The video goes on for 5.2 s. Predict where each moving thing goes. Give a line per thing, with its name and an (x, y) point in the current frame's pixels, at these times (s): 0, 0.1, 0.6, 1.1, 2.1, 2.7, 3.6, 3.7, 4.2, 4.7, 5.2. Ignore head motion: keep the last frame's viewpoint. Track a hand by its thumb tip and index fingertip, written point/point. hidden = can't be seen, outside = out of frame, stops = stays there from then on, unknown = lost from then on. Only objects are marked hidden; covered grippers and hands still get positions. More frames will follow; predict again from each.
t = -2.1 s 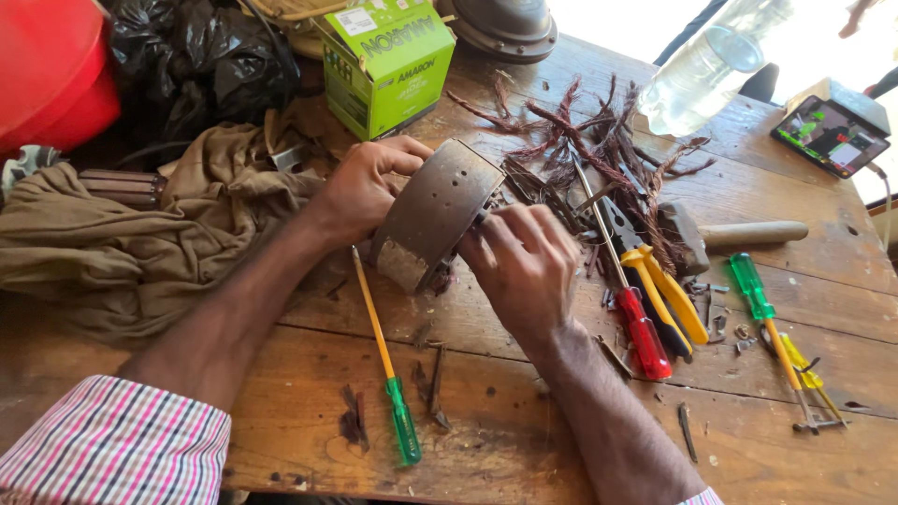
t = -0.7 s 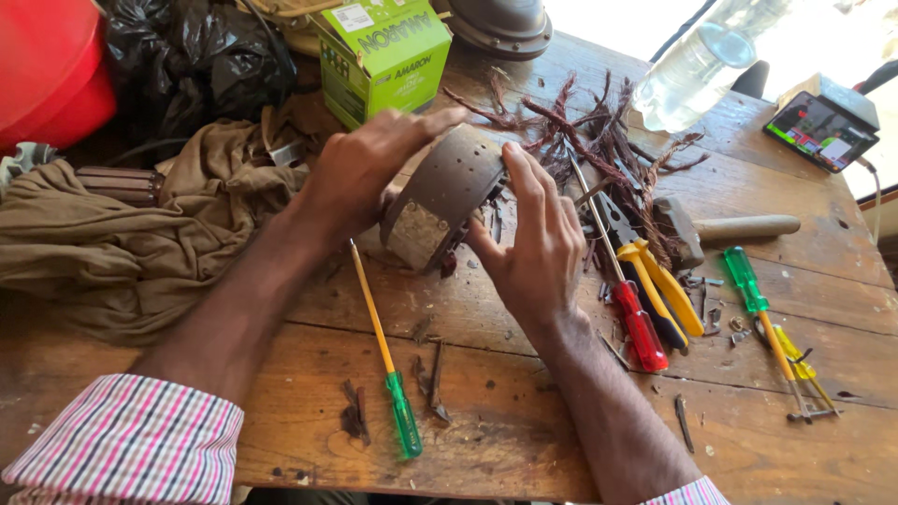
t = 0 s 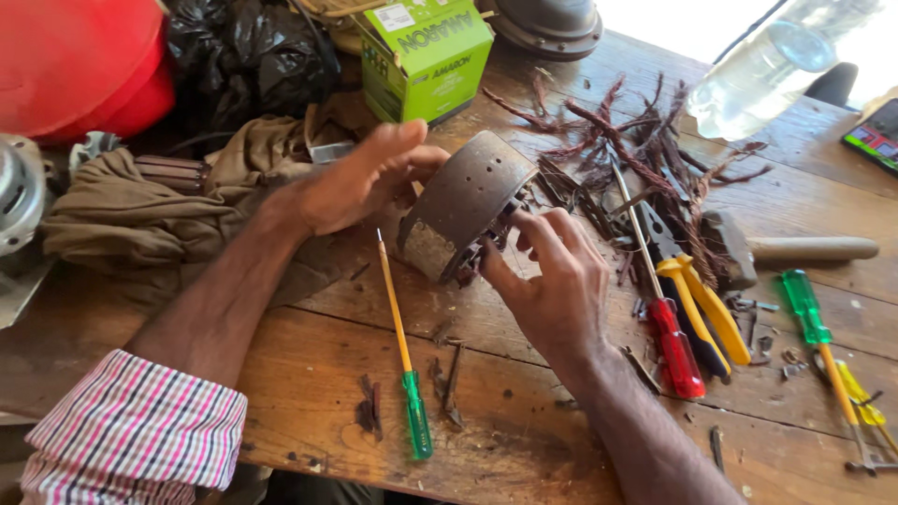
round metal motor stator housing: (467, 206) (469, 204) (479, 200) (486, 199) (482, 197) (483, 197) (481, 197) (482, 197) (478, 201) (475, 203) (454, 206)
left hand: (416, 133)/(456, 165) (445, 179)/(458, 186) (486, 205)/(461, 225) (479, 185)/(484, 204) (473, 175)/(471, 201) (473, 171)/(480, 200) (475, 175)/(486, 214) (474, 175)/(487, 216) (467, 181)/(468, 227) (467, 189)/(467, 216) (445, 179)/(457, 213)
right hand: (490, 246)/(509, 214) (489, 244)/(499, 223) (511, 260)/(497, 247) (513, 235)/(526, 231) (505, 241)/(515, 234) (509, 239)/(517, 235) (496, 233)/(500, 200) (496, 232)/(500, 210) (494, 239)/(498, 256) (484, 255)/(486, 252) (465, 263)/(468, 257)

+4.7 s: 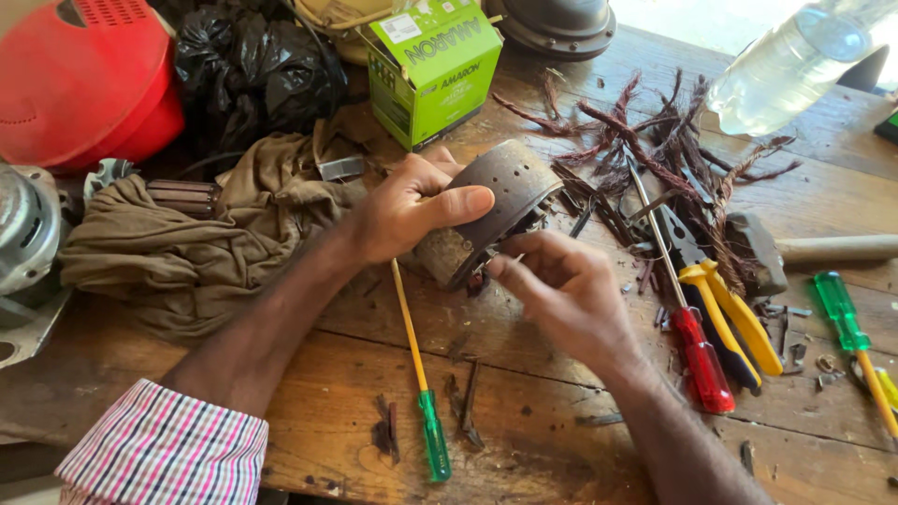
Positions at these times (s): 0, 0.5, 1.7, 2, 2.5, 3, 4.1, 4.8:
round metal motor stator housing: (488, 213) (467, 217) (459, 226) (455, 233) (452, 246) (457, 246) (467, 234) (460, 235)
left hand: (479, 201)/(480, 227) (457, 191)/(470, 224) (440, 231)/(468, 222) (431, 244)/(454, 242) (436, 244)/(452, 251) (427, 244)/(449, 248) (425, 237)/(459, 240) (431, 240)/(456, 238)
right hand: (498, 265)/(501, 262) (479, 274)/(482, 267) (485, 264)/(476, 243) (486, 270)/(480, 245) (483, 268)/(477, 243) (485, 267)/(471, 254) (506, 265)/(476, 236) (490, 246)/(490, 242)

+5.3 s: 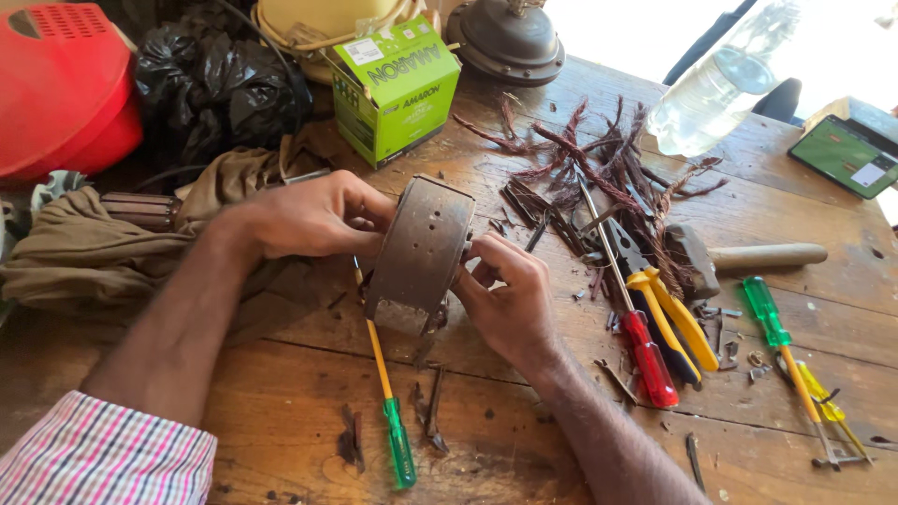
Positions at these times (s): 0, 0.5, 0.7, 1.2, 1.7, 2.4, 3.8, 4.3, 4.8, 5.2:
round metal motor stator housing: (420, 254) (417, 256) (419, 252) (433, 225) (423, 239) (424, 235) (430, 234) stops
left hand: (385, 255)/(411, 250) (383, 245)/(408, 237) (389, 251)/(409, 242) (408, 233)/(427, 222) (404, 248)/(418, 226) (399, 243)/(421, 231) (440, 172)/(430, 219) (431, 170)/(438, 242) (431, 166)/(441, 239) (436, 169)/(442, 227)
right hand: (445, 267)/(452, 252) (454, 265)/(463, 251) (451, 269)/(461, 252) (453, 264)/(454, 250) (449, 271)/(453, 245) (449, 274)/(457, 259) (482, 254)/(492, 250) (469, 267)/(475, 254) stops

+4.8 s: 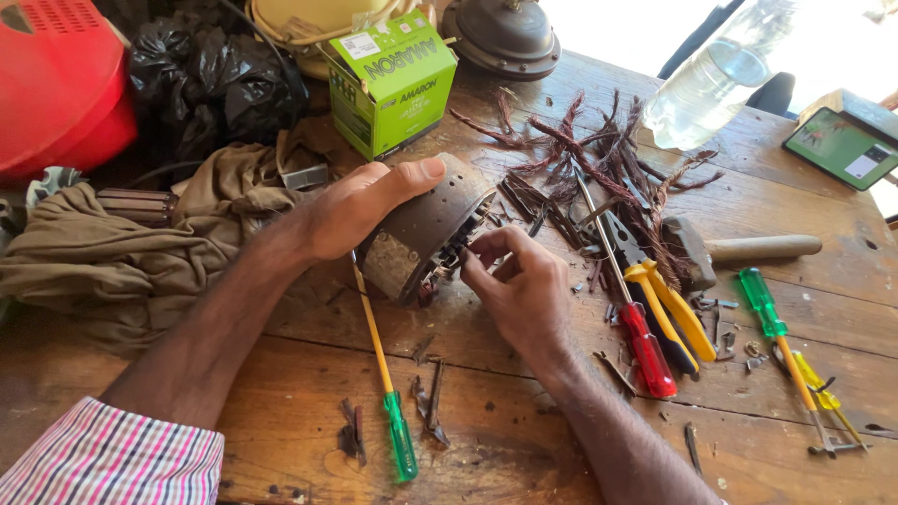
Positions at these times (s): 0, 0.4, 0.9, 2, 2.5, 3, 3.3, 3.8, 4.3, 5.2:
left hand: (429, 160)/(439, 233) (434, 162)/(440, 221) (432, 162)/(436, 224) (431, 160)/(441, 224) (429, 163)/(437, 220) (432, 165)/(423, 228) (433, 167)/(414, 230) (432, 169)/(427, 229) (428, 169)/(429, 235) (425, 166)/(440, 236)
right hand: (468, 259)/(476, 248) (468, 258)/(475, 247) (469, 257)/(474, 247) (465, 259)/(472, 253) (462, 256)/(465, 244) (458, 251)/(460, 240) (455, 256)/(451, 239) (452, 265)/(448, 249) (450, 259)/(449, 246) (449, 258)/(454, 246)

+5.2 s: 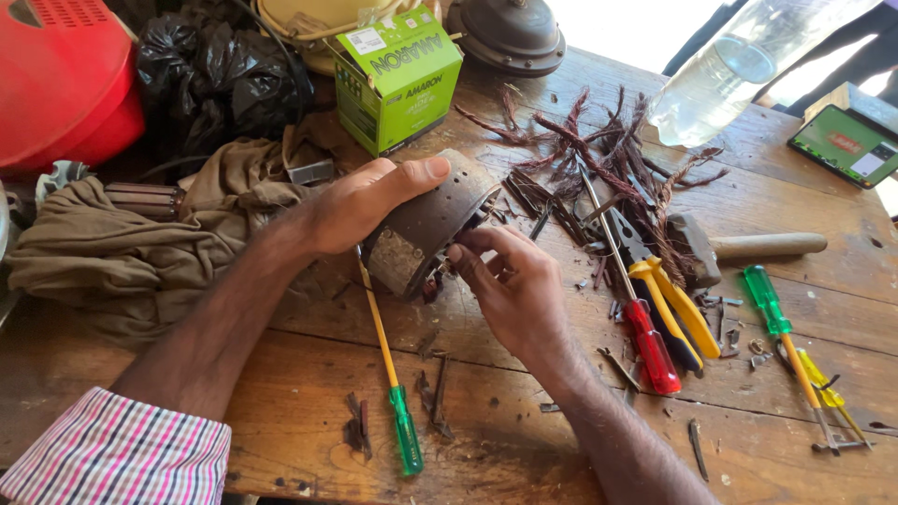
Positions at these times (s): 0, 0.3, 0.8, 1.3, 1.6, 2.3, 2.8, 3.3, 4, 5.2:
left hand: (431, 162)/(445, 232) (434, 160)/(453, 225) (430, 169)/(445, 228) (427, 167)/(441, 225) (429, 165)/(448, 214) (432, 167)/(418, 210) (428, 163)/(446, 222) (434, 162)/(453, 225) (439, 157)/(460, 218) (420, 223)/(432, 227)
right hand: (454, 254)/(459, 242) (453, 257)/(457, 252) (460, 254)/(459, 250) (462, 256)/(464, 246) (463, 258)/(455, 246) (472, 259)/(476, 241) (463, 276)/(468, 248) (447, 269)/(450, 256) (456, 254)/(451, 263) (464, 250)/(466, 242)

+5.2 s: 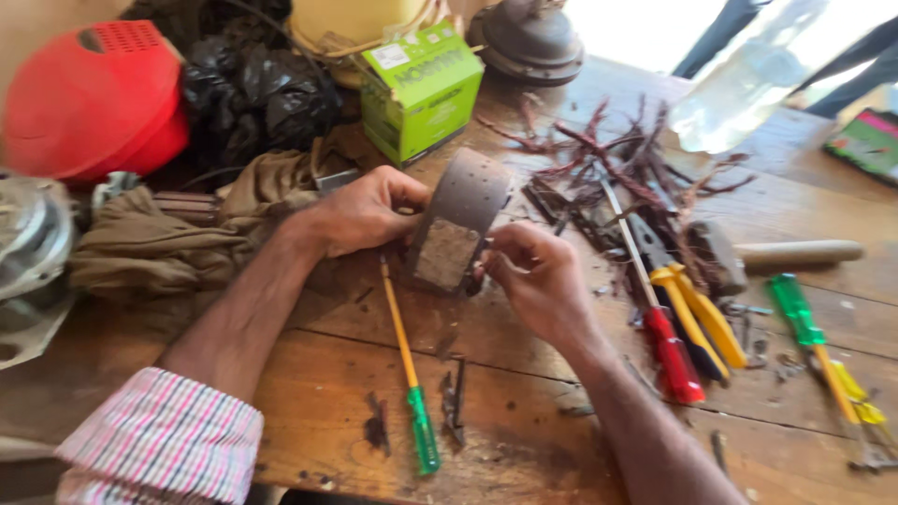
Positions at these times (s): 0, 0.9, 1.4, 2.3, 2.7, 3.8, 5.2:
left hand: (440, 229)/(451, 234) (443, 150)/(470, 174) (443, 149)/(464, 173) (442, 149)/(468, 186) (443, 147)/(470, 183) (441, 150)/(465, 185) (426, 224)/(448, 211)
right hand: (483, 256)/(485, 248) (503, 259)/(504, 245) (493, 263)/(498, 252) (487, 256)/(494, 245) (490, 254)/(496, 242) (475, 256)/(482, 248) (473, 262)/(469, 239)

